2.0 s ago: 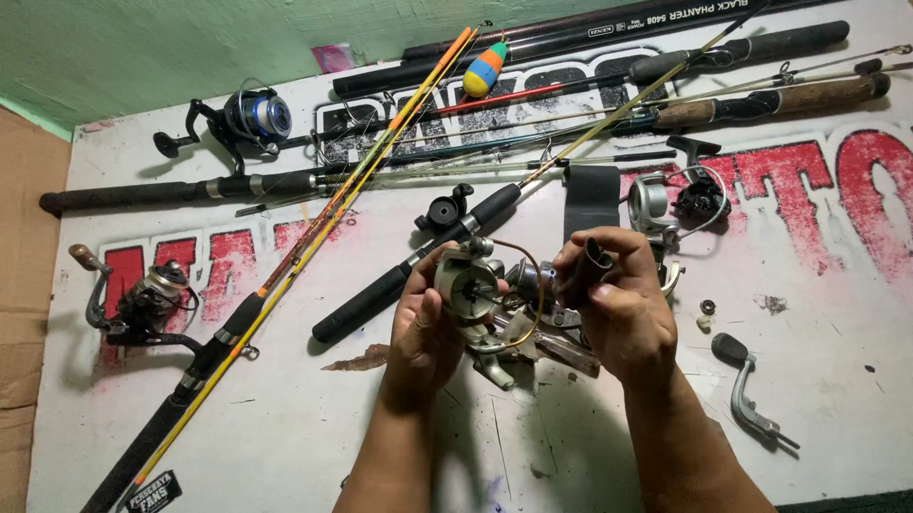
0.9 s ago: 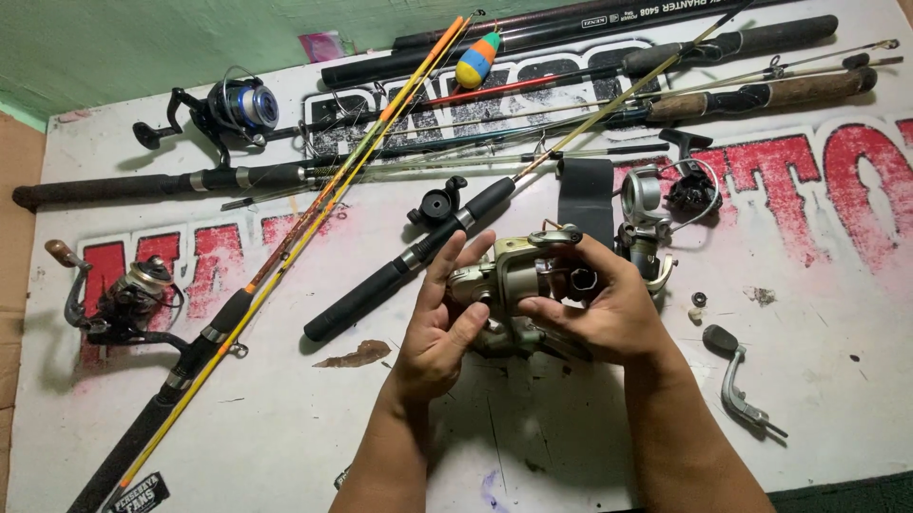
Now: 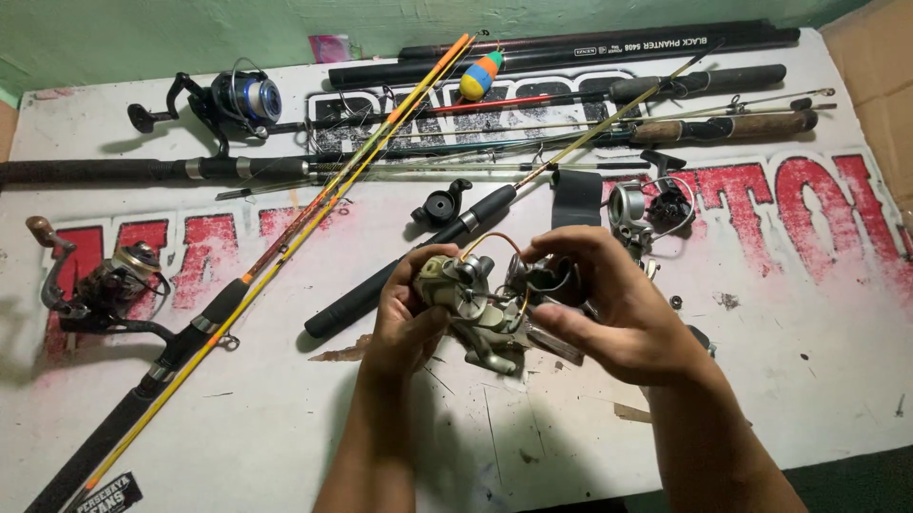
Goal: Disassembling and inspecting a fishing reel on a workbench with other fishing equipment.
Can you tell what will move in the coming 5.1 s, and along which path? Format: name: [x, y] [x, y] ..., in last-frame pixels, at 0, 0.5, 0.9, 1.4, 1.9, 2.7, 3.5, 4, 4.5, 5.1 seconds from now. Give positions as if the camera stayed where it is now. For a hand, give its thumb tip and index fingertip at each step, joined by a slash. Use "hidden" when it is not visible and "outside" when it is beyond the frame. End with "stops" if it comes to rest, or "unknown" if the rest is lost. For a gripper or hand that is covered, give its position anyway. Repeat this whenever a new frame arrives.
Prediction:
silver spinning reel with gold bail: [464, 299] [455, 297] [468, 300] [427, 261] [438, 280] [441, 279] [403, 271] [428, 290] [427, 289] [460, 297]
folded dark sandpaper piece: [553, 276] [534, 278] [509, 281] [535, 246] [513, 280] [505, 291] [506, 267] [530, 279] [528, 291] [523, 288]
left hand: [451, 311]/[449, 247] [427, 296]/[459, 249] [442, 302]/[462, 254] [391, 273]/[425, 227] [387, 264]/[456, 244] [396, 273]/[413, 265] [407, 298]/[396, 263] [439, 314]/[409, 257] [451, 319]/[412, 269] [486, 317]/[434, 273]
right hand: [534, 320]/[530, 247] [538, 293]/[529, 268] [517, 286]/[520, 276] [545, 267]/[551, 235] [483, 295]/[482, 254] [476, 299]/[467, 270] [510, 288]/[492, 263] [529, 298]/[525, 264] [518, 307]/[517, 267] [499, 292]/[520, 267]

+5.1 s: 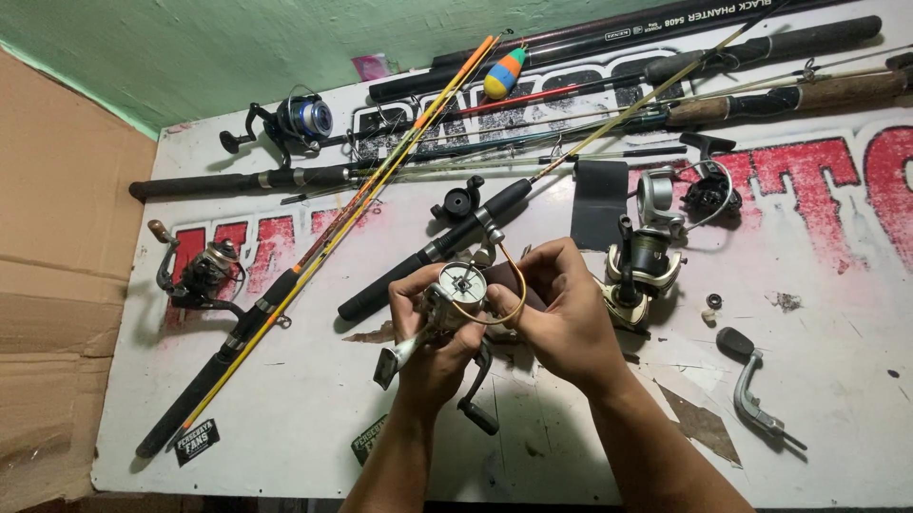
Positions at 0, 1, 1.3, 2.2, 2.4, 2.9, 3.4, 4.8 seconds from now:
silver spinning reel with gold bail: [458, 296] [438, 282] [445, 286] [464, 306] [466, 309] [466, 317] [460, 317] [458, 285]
folded dark sandpaper piece: [519, 289] [532, 244] [547, 252] [542, 293] [542, 294] [539, 296] [563, 281] [548, 327]
left hand: [483, 316]/[435, 274] [436, 304]/[423, 258] [447, 309]/[435, 259] [456, 324]/[456, 273] [453, 323]/[464, 277] [406, 324]/[482, 280] [433, 358]/[471, 272] [488, 340]/[436, 236]
right hand: [493, 292]/[519, 268] [527, 263]/[530, 235] [538, 270]/[549, 241] [487, 319]/[491, 267] [488, 319]/[489, 267] [485, 314]/[479, 260] [522, 291]/[516, 243] [502, 340]/[491, 315]

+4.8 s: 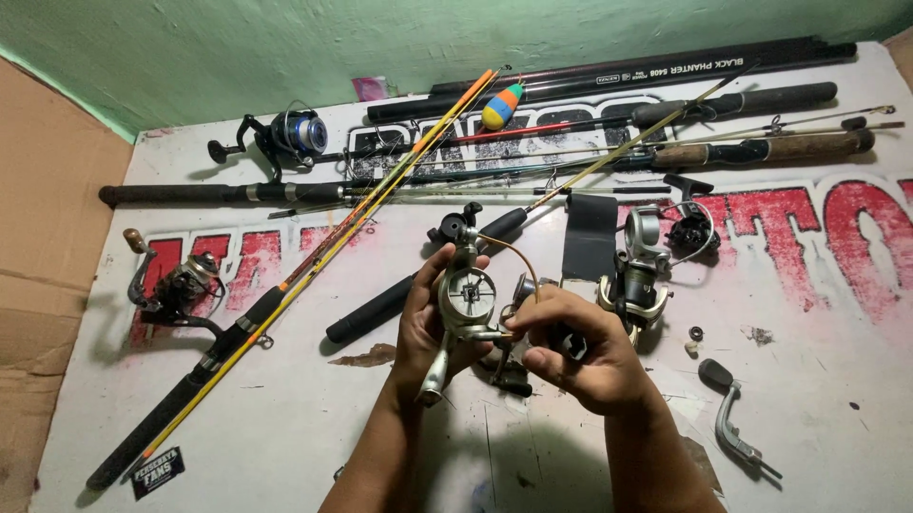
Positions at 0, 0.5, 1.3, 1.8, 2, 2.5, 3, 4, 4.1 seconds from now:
folded dark sandpaper piece: [566, 342] [571, 313] [563, 297] [510, 305] [503, 300] [516, 303] [579, 304] [547, 332] [548, 331]
left hand: [498, 355]/[446, 250] [428, 331]/[457, 257] [456, 299]/[460, 262] [453, 301]/[463, 261] [464, 311]/[453, 261] [479, 329]/[459, 274] [447, 306]/[469, 274] [459, 337]/[476, 272] [463, 343]/[477, 273]
right hand: [522, 353]/[510, 329] [522, 320]/[529, 266] [561, 318]/[559, 276] [509, 316]/[493, 288] [496, 318]/[503, 276] [497, 330]/[522, 274] [570, 331]/[568, 289] [545, 355]/[541, 302] [550, 353]/[546, 302]

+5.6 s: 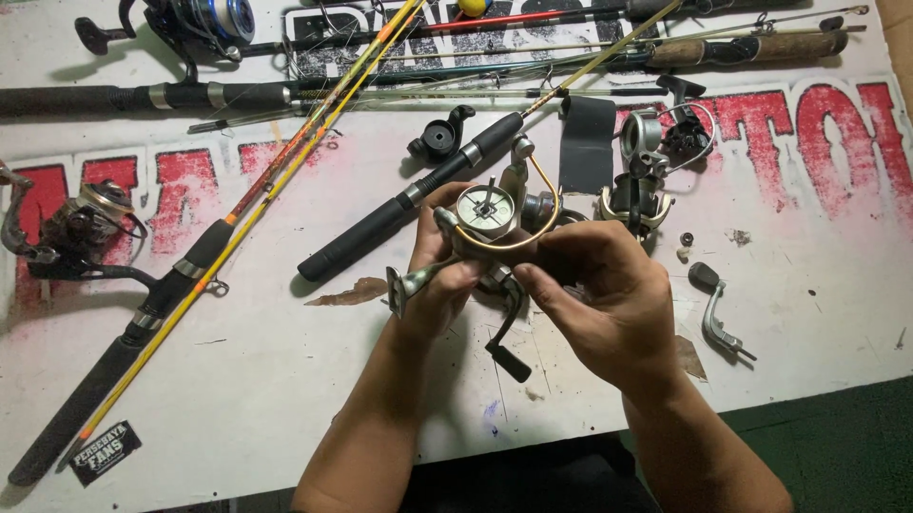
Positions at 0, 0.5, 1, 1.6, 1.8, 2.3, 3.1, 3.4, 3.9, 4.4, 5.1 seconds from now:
silver spinning reel with gold bail: [484, 225] [487, 225] [486, 227] [483, 240] [492, 250] [492, 257] [507, 270] [501, 261] [487, 248] [454, 236] [467, 243]
folded dark sandpaper piece: [539, 259] [547, 256] [527, 244] [591, 246] [567, 261] [559, 268] [559, 277] [550, 291] [564, 260] [561, 236] [539, 230]
left hand: [476, 266]/[472, 190] [474, 251]/[468, 192] [493, 272]/[458, 205] [497, 283]/[452, 206] [510, 297]/[466, 191] [514, 301]/[464, 194] [528, 314]/[491, 210] [516, 308]/[478, 201] [499, 299]/[461, 188] [412, 270]/[478, 194] [431, 273]/[482, 192]
right hand: [520, 276]/[546, 244] [535, 273]/[561, 239] [519, 273]/[540, 250] [595, 273]/[607, 234] [565, 281]/[568, 244] [557, 282]/[568, 250] [541, 297]/[544, 272] [538, 293]/[543, 271] [563, 266]/[564, 253] [556, 258]/[562, 219] [543, 255]/[554, 208]

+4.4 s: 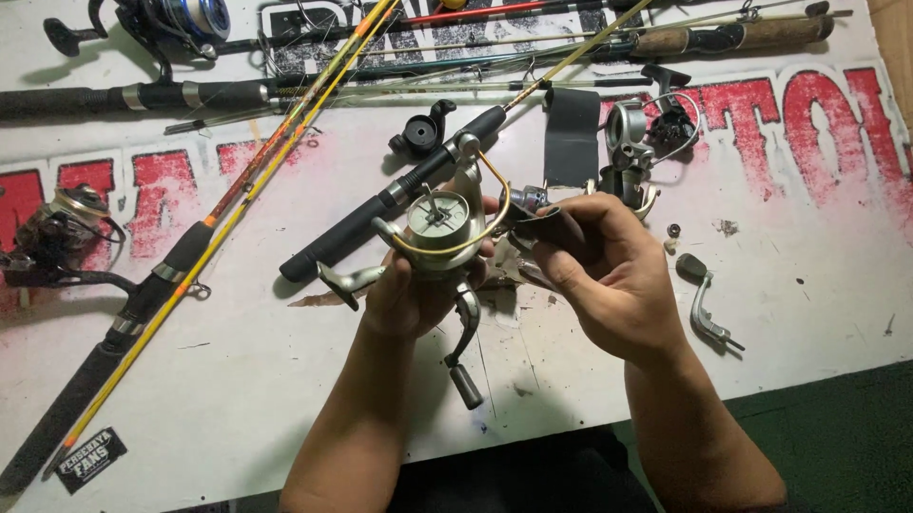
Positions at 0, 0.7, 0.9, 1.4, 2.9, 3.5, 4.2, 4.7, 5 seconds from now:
silver spinning reel with gold bail: [441, 231] [454, 238] [469, 251] [483, 262] [465, 239] [478, 244] [487, 277] [507, 229] [512, 216]
folded dark sandpaper piece: [549, 229] [525, 224] [523, 223] [533, 230] [560, 253] [569, 257] [581, 298] [600, 226] [601, 220]
left hand: [397, 267]/[465, 187] [416, 269]/[469, 185] [466, 311]/[474, 186] [490, 324]/[481, 198] [423, 229]/[474, 200] [463, 276]/[487, 212] [485, 322]/[482, 238] [488, 268]/[473, 202] [502, 244]/[485, 196]
right hand: [544, 251]/[549, 212] [530, 249]/[541, 201] [520, 246]/[537, 196] [527, 263]/[537, 215] [503, 250]/[531, 198] [514, 251]/[554, 178] [499, 304]/[515, 244] [529, 235]/[552, 213] [546, 218]/[559, 186]

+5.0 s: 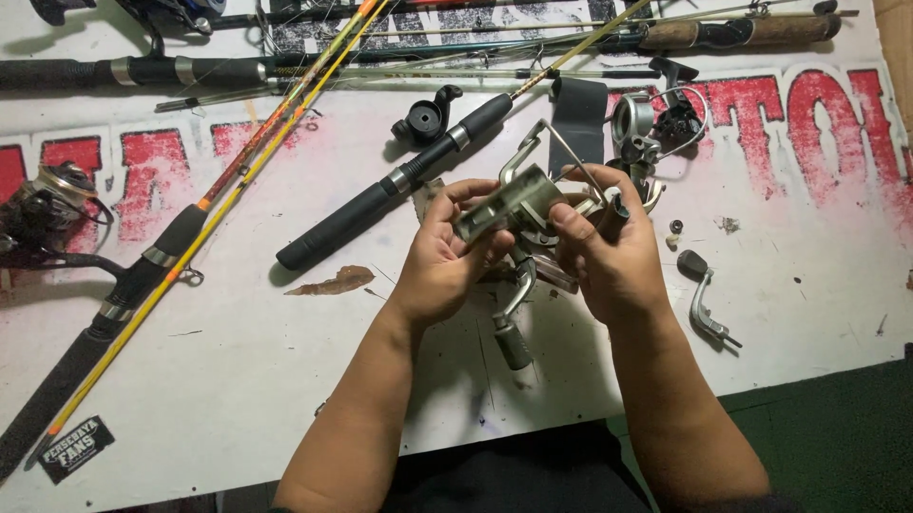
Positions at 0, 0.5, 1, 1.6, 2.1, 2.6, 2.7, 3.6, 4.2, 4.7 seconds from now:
silver spinning reel with gold bail: [522, 208] [499, 217] [476, 243] [504, 264] [503, 274] [496, 271] [496, 269] [485, 266] [490, 259] [520, 229]
folded dark sandpaper piece: [613, 215] [578, 252] [576, 241] [547, 271] [549, 287] [520, 278] [520, 275] [516, 273] hidden hidden
left hand: [511, 237]/[494, 186] [473, 236]/[481, 172] [441, 263]/[463, 193] [486, 296]/[491, 219] [490, 297]/[491, 240] [479, 259]/[481, 234] [482, 268]/[481, 232] [474, 288]/[464, 230] [492, 281]/[461, 221] [484, 262]/[478, 275]
right hand: [558, 211]/[571, 179] [508, 257]/[542, 188] [560, 254]/[565, 190] [515, 311]/[522, 233] [510, 315]/[521, 245] [497, 308]/[508, 244] [498, 304]/[508, 241] [490, 299]/[510, 241] [497, 286]/[522, 229] [548, 239]/[549, 193]

